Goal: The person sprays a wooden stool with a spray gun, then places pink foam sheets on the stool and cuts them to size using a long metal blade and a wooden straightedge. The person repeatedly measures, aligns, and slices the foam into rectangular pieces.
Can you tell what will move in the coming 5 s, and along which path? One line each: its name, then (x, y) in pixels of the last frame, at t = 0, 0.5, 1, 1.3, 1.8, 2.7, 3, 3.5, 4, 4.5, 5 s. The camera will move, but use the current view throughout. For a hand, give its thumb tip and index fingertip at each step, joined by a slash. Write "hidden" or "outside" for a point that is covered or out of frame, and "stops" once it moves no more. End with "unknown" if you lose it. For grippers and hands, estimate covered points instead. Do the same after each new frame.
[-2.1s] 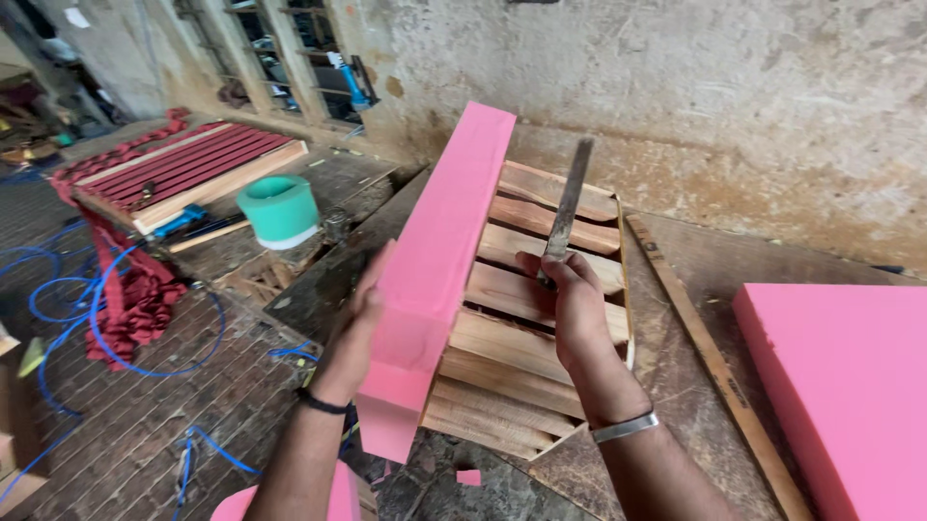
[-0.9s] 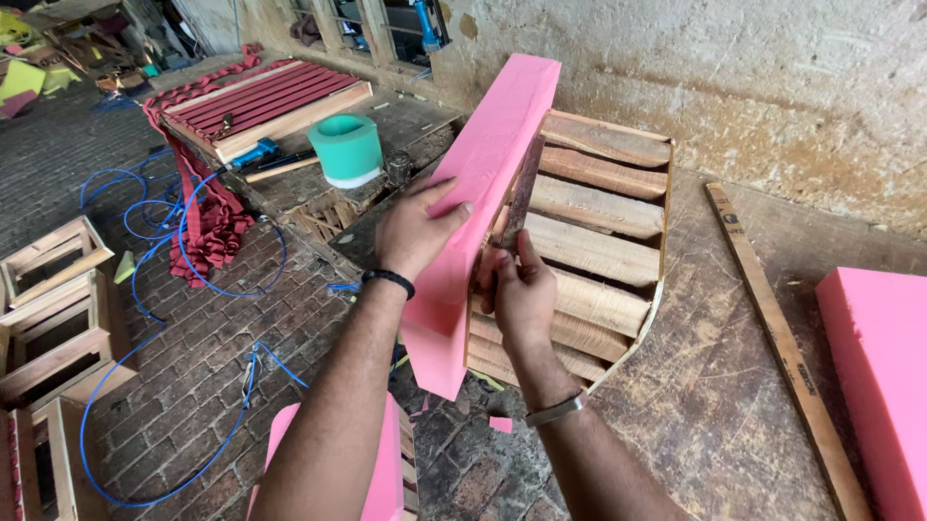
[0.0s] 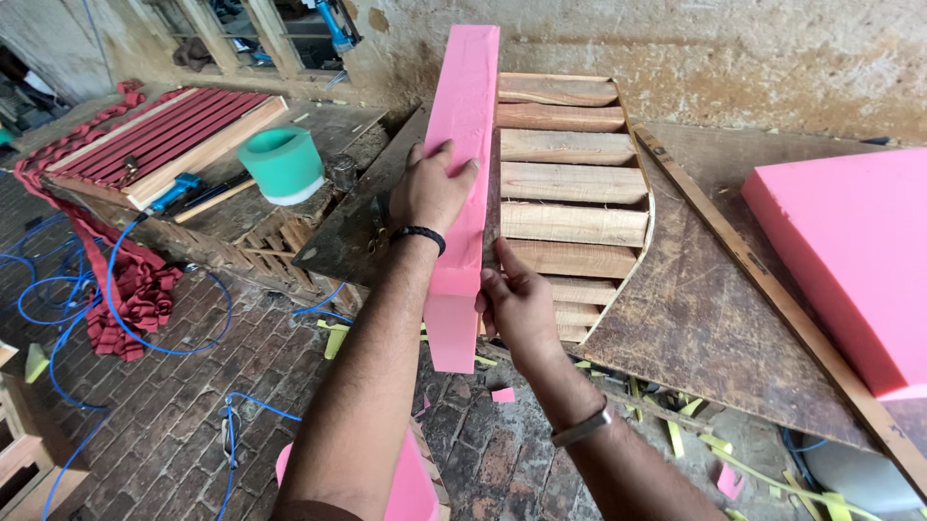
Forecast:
slatted wooden frame with pink foam padding: (519, 200) (519, 196) (517, 183) (502, 178) (510, 167) (518, 158) (523, 157) (517, 156) (516, 157) (520, 155) (600, 139)
long metal blade: (492, 217) (517, 310) outside (518, 3) (570, 57) (570, 133) (551, 133) (561, 127) (576, 124) (648, 111) (748, 177)
left hand: (474, 165)/(447, 144) (479, 166)/(454, 143) (474, 177)/(400, 162) (483, 184)/(393, 191) (421, 190)/(356, 159) (522, 110)/(497, 67) (524, 114)/(497, 69) (543, 108)/(498, 60) (543, 108)/(497, 60) (542, 123)/(487, 54) (614, 128)/(593, 58)
right hand: (485, 273)/(499, 241) (543, 405)/(546, 357) (649, 125)/(645, 132) (569, 78)/(567, 81) (634, 105)/(639, 108) (649, 102)/(649, 98) (628, 108)/(630, 99) (629, 104)/(632, 91) (645, 103)/(648, 93) (723, 82)/(731, 81) (717, 207)/(704, 220)

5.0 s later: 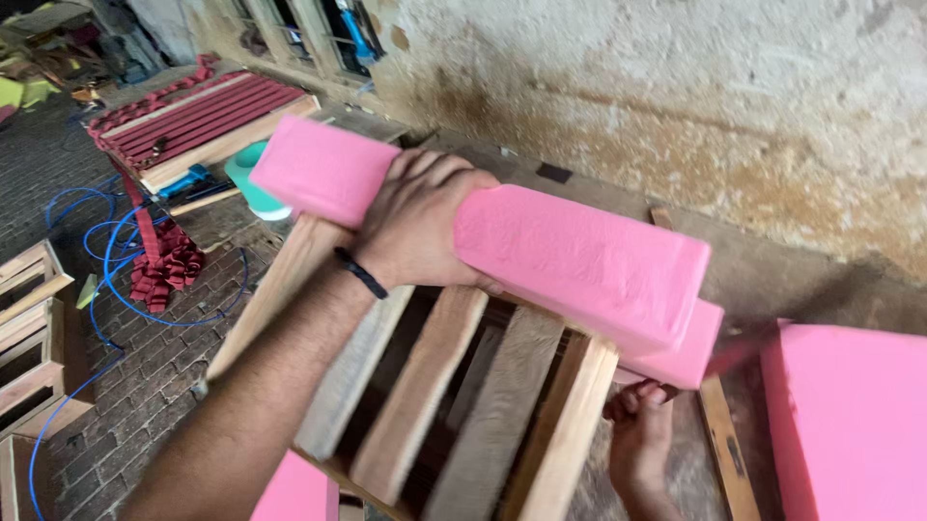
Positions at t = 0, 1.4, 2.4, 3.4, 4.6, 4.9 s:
slatted wooden frame with pink foam padding: (463, 297) (400, 353) (378, 417) (362, 409) (412, 366) (420, 328)
long metal blade: (717, 362) outside (409, 468) (409, 467) (429, 438) (682, 472)
left hand: (490, 285)/(485, 181) (294, 474)/(256, 415) outside outside (250, 306)/(234, 291) (322, 483)/(298, 470)
right hand: (659, 387)/(639, 396) outside outside outside outside (628, 502)/(624, 493)

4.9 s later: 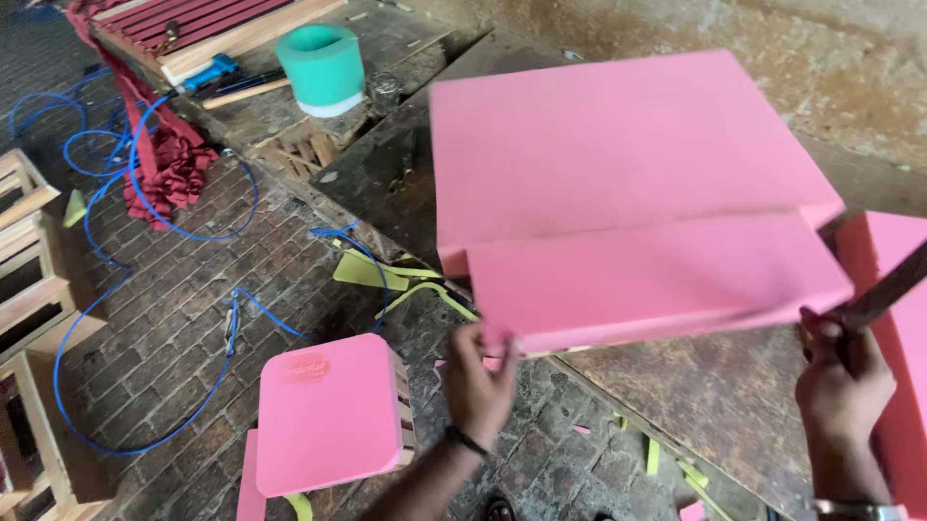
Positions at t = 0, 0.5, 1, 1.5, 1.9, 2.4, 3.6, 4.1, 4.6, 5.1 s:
slatted wooden frame with pink foam padding: (616, 195) (640, 201) (635, 204) (600, 204) (602, 207) (610, 206) (576, 230) (592, 218) (558, 245) (544, 229)
long metal blade: (886, 289) (865, 391) (801, 395) (762, 356) (757, 352) (736, 360) (831, 396) (734, 408) (876, 436) (562, 337)
long wooden straightedge: (886, 494) (886, 494) (886, 494) (886, 494) (886, 494) (886, 494) (886, 494) (850, 344) outside (297, 229)
left hand: (513, 341)/(485, 333) (697, 355)/(712, 314) (717, 344)/(769, 262) (681, 330)/(744, 263) (688, 342)/(746, 261) (691, 344)/(750, 262) (444, 329)/(477, 289) (684, 378)/(667, 327) (612, 429)/(617, 398) (361, 289)/(353, 271)
right hand: (826, 325)/(812, 323) (735, 434)/(739, 416) (698, 391)/(711, 379) (684, 370)/(694, 365) (684, 364)/(692, 363) (680, 374)/(686, 375) (829, 470)/(857, 477) (770, 460)/(777, 462) (832, 491)/(873, 488) (613, 370)/(625, 322)

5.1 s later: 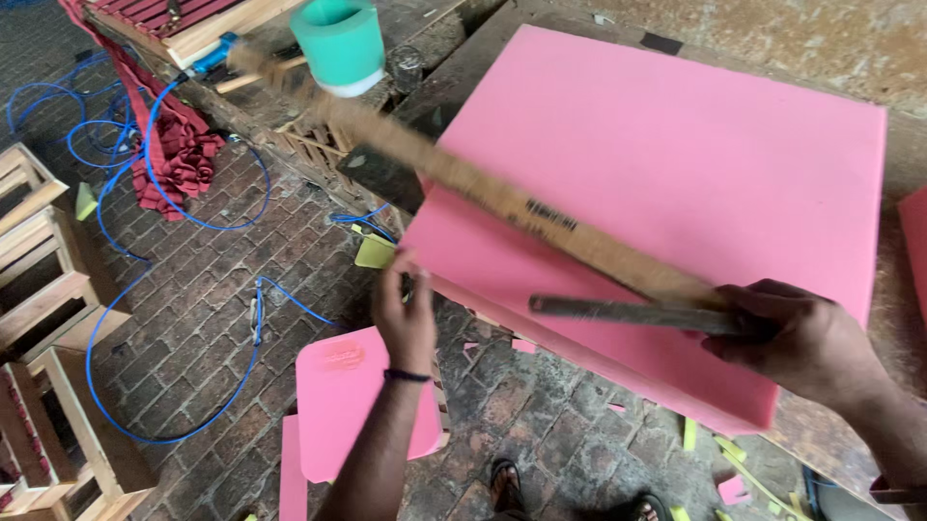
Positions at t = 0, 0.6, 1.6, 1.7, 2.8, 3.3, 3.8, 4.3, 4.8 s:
long metal blade: (645, 314) (747, 370) hidden hidden outside outside outside outside outside
long wooden straightedge: (521, 214) (564, 244) (504, 222) (507, 224) (588, 254) (601, 263) (596, 267) (593, 269) (568, 263)
left hand: (423, 271)/(413, 252) (402, 206)/(410, 208) (408, 184)/(425, 188) (419, 195)/(430, 200) (419, 206)/(407, 215) (412, 205)/(410, 203) (409, 205)/(408, 200) (410, 206)/(409, 200) (409, 205)/(402, 213)
right hand: (708, 348)/(717, 296) (784, 407)/(816, 374) (857, 372)/(845, 372) (852, 376)/(839, 379) (818, 385)/(809, 394) (819, 376)/(793, 388) (814, 382)/(791, 391) (819, 383)/(800, 388) (836, 427)/(858, 421)

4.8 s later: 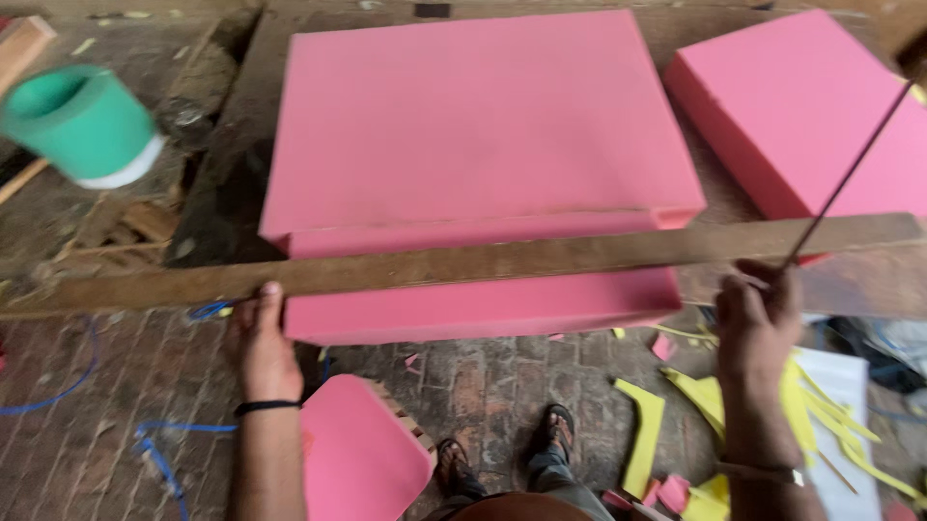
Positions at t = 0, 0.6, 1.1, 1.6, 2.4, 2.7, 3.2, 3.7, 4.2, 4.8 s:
long metal blade: (850, 171) (546, 178) (467, 269) (497, 263) (507, 265) (555, 268) (684, 260) (799, 234) (502, 238) (348, 275)
long wooden straightedge: (471, 263) (433, 255) (417, 275) (402, 271) (478, 258) (529, 258) (569, 250) (599, 190) (295, 203) (295, 203)
left hand: (277, 286)/(273, 298) (298, 278)/(306, 278) (310, 260)/(301, 257) (473, 221)/(472, 226) (463, 218)/(461, 214) (458, 238)/(452, 233) (456, 253)/(441, 247) (455, 225)/(451, 190) (346, 306)/(301, 309) (358, 305)/(330, 317)
right hand: (739, 288)/(750, 275) (619, 270)/(614, 249) (596, 308)/(573, 276) (527, 282)/(472, 270) (584, 269)/(576, 270) (688, 250)/(619, 261) (820, 262)/(770, 256) (848, 266)/(836, 241) (633, 236)/(614, 215) (422, 230)/(405, 227)

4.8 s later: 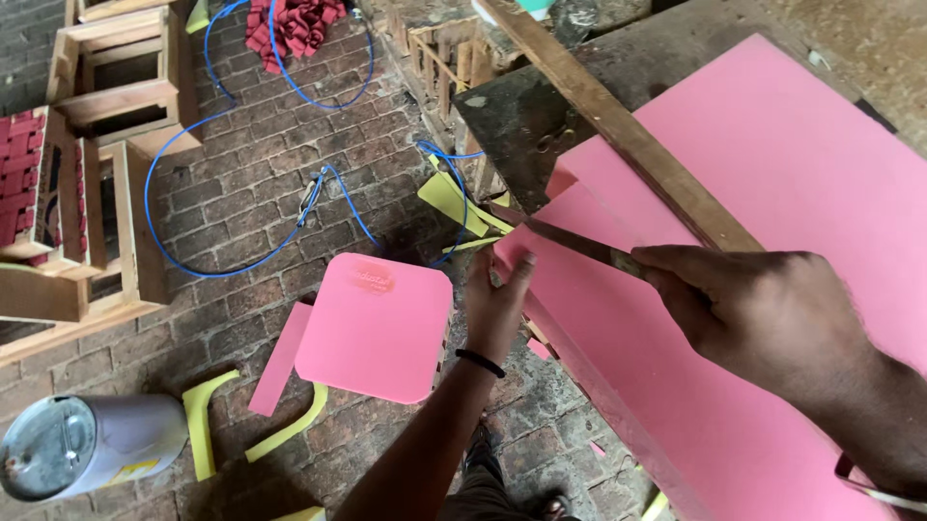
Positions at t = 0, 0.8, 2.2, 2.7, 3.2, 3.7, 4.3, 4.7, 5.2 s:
long metal blade: (568, 240) (559, 262) (570, 211) (590, 243) (617, 282) (632, 320) (634, 335) (667, 409) (691, 457)
left hand: (532, 257)/(505, 239) (528, 256)/(507, 245) (536, 193)/(521, 178) (536, 194)/(521, 176) (535, 196)/(513, 176) (534, 197)/(515, 179) (588, 253)/(517, 216) (581, 251)/(507, 214) (606, 288)/(520, 242)
right hand: (659, 281)/(649, 263) (593, 279)/(577, 272) (587, 212)/(567, 209) (615, 250)/(596, 245) (641, 307)/(635, 296) (676, 353)/(662, 338) (667, 360)/(648, 342) (710, 454)/(690, 426) (741, 512)/(708, 465)

